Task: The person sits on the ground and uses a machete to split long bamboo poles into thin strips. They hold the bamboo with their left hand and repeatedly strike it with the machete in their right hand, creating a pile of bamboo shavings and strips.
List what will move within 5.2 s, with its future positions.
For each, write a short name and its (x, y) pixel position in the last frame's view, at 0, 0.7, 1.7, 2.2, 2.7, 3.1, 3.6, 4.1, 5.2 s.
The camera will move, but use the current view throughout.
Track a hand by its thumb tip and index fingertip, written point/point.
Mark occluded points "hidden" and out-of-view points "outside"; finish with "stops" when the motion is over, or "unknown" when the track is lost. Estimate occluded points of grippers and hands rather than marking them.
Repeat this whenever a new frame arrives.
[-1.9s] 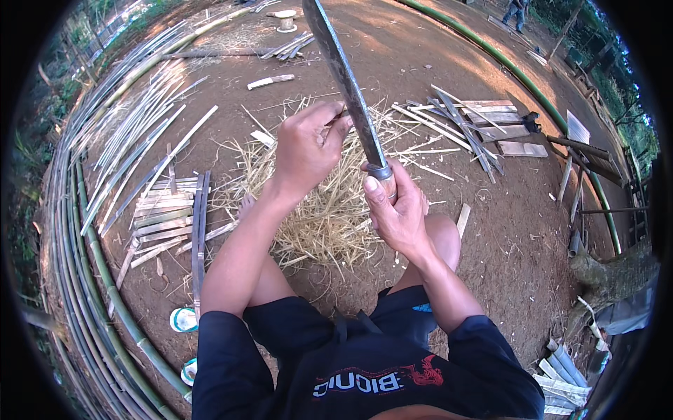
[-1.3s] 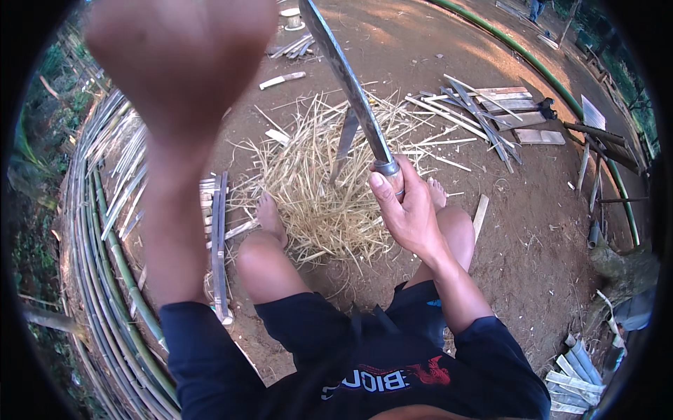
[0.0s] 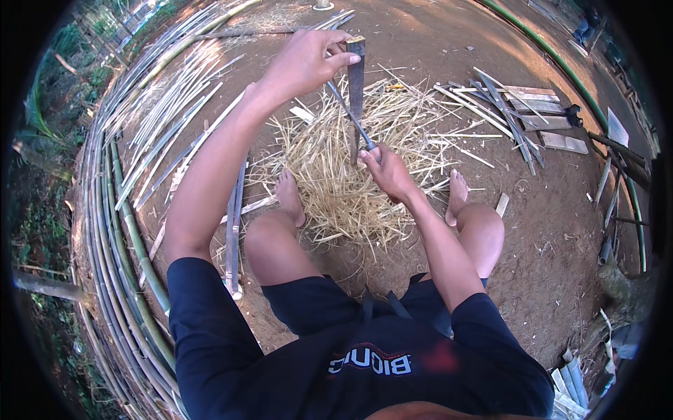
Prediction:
machete with wooden handle: (354, 124) (366, 123) (361, 135) (367, 190) (380, 202) (388, 163) (401, 156) (368, 152) (323, 206)
long flat bamboo strip: (355, 105) (357, 102) (333, 98) (330, 86) (300, 48) (292, 32) (321, 111) (315, 135) (290, 212)
left hand: (358, 63)/(348, 49) (360, 50)/(357, 41) (345, 25)/(337, 28) (335, 22)/(329, 23) outside outside (280, 38)/(271, 32) (248, 77)/(252, 68) (245, 245)/(241, 229)
right hand: (362, 154)/(372, 160) (369, 150)/(376, 155) (364, 168)/(372, 175) (369, 202)/(378, 206) (380, 212)/(389, 223) (388, 182)/(394, 193) (399, 183)/(404, 196) (374, 202)/(383, 202) (346, 243)/(346, 241)

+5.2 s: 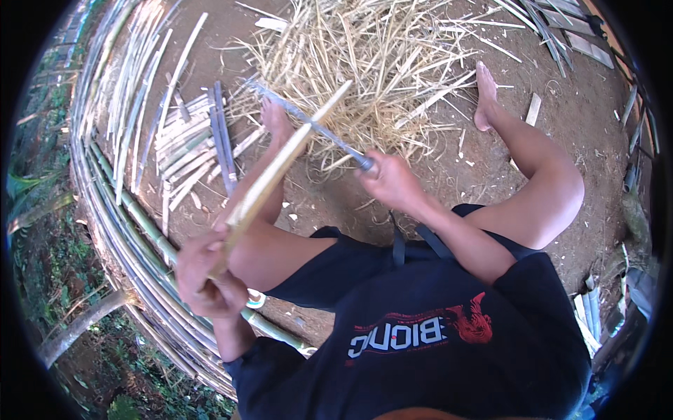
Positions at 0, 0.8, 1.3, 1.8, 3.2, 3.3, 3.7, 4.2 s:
machete with wooden handle: (324, 132) (293, 164) (309, 145) (364, 126) (373, 123) (373, 124) (374, 124) (368, 123)
long flat bamboo strip: (276, 170) (237, 150) (230, 133) (220, 94) (224, 82) (223, 83) (226, 80) (231, 76)
left hand: (222, 266)/(210, 241) (130, 254)/(123, 236) (124, 204)/(121, 192) (102, 134)/(104, 125) (99, 115)/(101, 106) (99, 116)/(101, 107) (99, 114)/(102, 103) (99, 102)/(100, 92)
right hand: (362, 175)/(363, 172) (348, 190)/(355, 186) (353, 174)/(352, 169) (390, 162)/(391, 162) (400, 158)/(399, 155) (400, 157)/(400, 154) (395, 161)/(396, 158) (392, 162)/(391, 158)

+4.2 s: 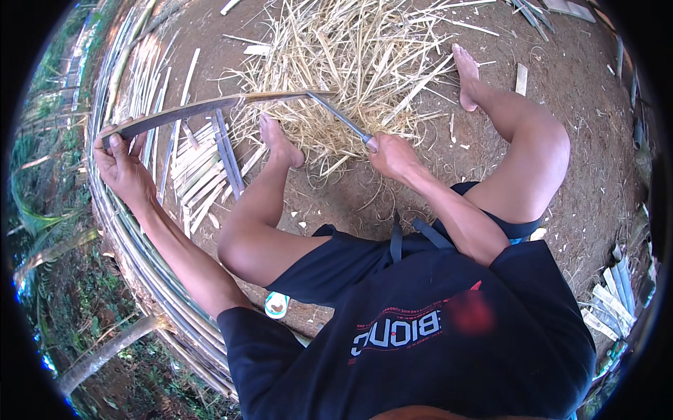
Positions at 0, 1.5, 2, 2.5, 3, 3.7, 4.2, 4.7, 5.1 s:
machete with wooden handle: (349, 124) (304, 117) (314, 113) (362, 112) (354, 112) (363, 131) (372, 136) (370, 129) (366, 122)
long flat bamboo strip: (214, 104) (221, 100) (226, 94) (217, 96) (160, 106) (227, 11) (323, 91) (276, 63) (186, 93)
left hand: (113, 136)/(113, 129) (119, 118)/(117, 109) (117, 122)/(116, 112) (104, 128)/(103, 117) unknown
right hand: (378, 156)/(378, 153) (349, 140)/(351, 142) (351, 152)/(350, 148) (379, 137)/(381, 137) (366, 116)/(374, 95) (336, 167)/(336, 170) (332, 145)/(336, 170) (363, 91)/(378, 116) (389, 144)/(396, 127)

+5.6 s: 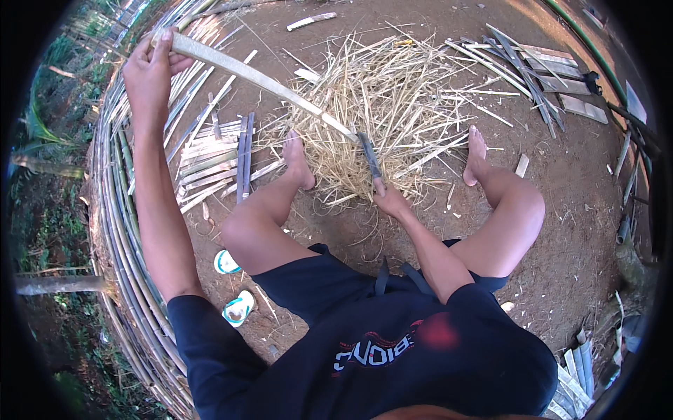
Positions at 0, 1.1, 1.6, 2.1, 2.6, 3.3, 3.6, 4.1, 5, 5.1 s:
machete with wooden handle: (374, 170) (323, 130) (368, 163) (320, 142) (352, 155) (373, 174) (368, 162) (326, 122) (294, 128) (322, 123)
long flat bamboo strip: (265, 82) (272, 102) (272, 105) (265, 113) (261, 117) (270, 109) (266, 112) (268, 102) (275, 103) (278, 100)
left hand: (168, 32)/(174, 30) (198, 74)/(202, 75) (184, 81)/(189, 83) (166, 94)/(175, 91) (160, 104)/(169, 97) (173, 79)/(175, 71) (163, 88)/(170, 74) (189, 77)/(184, 80) (200, 86)/(199, 81) (199, 80)/(199, 74)
right hand: (376, 197)/(383, 193) (341, 180)/(345, 172) (369, 189)/(371, 189) (345, 183)/(349, 184) (362, 182)/(359, 175) (374, 198)/(377, 198) (367, 187)/(371, 189) (345, 182)/(354, 180) (331, 178)/(335, 174) (344, 172)/(346, 171)

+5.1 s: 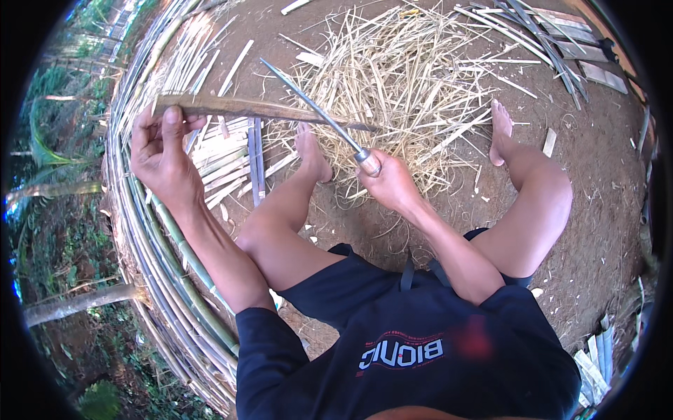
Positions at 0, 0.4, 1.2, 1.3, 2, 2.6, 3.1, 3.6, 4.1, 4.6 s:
machete with wooden handle: (327, 119) (362, 129) (333, 133) (369, 138) (397, 152) (361, 150) (328, 156) (391, 153) (396, 162) (328, 158)
long flat bamboo strip: (265, 110) (273, 103) (268, 105) (271, 105) (272, 107) (254, 134) (264, 139) (271, 129) (257, 142) (269, 144)
left hand: (167, 111)/(167, 103) (163, 102)/(164, 94) (150, 110)/(153, 101) (154, 108)/(156, 98) (146, 108)/(149, 106) (116, 155)/(143, 135) (129, 160)/(155, 162) (131, 147)/(158, 148) (115, 163)/(136, 172) (114, 170)/(159, 176)
right hand: (360, 171)/(362, 169) (378, 171)/(378, 169) (375, 179)/(372, 176) (384, 178)/(382, 176) (401, 178)/(402, 179) (380, 186)/(379, 185) (367, 195)/(367, 194) (400, 187)/(398, 186) (408, 191)/(408, 189) (363, 193)/(367, 196)

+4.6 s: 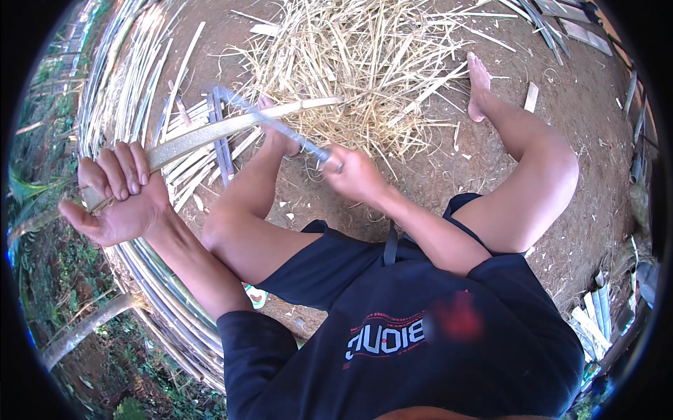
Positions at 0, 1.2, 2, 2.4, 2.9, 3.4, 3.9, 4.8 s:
machete with wooden handle: (288, 132) (319, 112) (317, 111) (340, 118) (332, 110) (328, 116) (313, 120) (339, 125)
long flat bamboo strip: (210, 132) (225, 118) (225, 120) (203, 117) (176, 130) (202, 120) (207, 108) (172, 135)
left hand: (60, 205)/(103, 196) (72, 173)/(106, 188) (73, 171)/(101, 188) (83, 160)/(114, 180) (88, 143)/(124, 159) (75, 151)/(105, 169) (72, 140)/(95, 161) (66, 158)/(86, 178)
right hand: (332, 165)/(336, 168) (346, 150)/(347, 151) (345, 154)/(344, 152) (355, 140)/(357, 143) (342, 146)/(351, 141) (345, 150)/(349, 151) (346, 157)/(349, 157) (360, 156)/(367, 153)

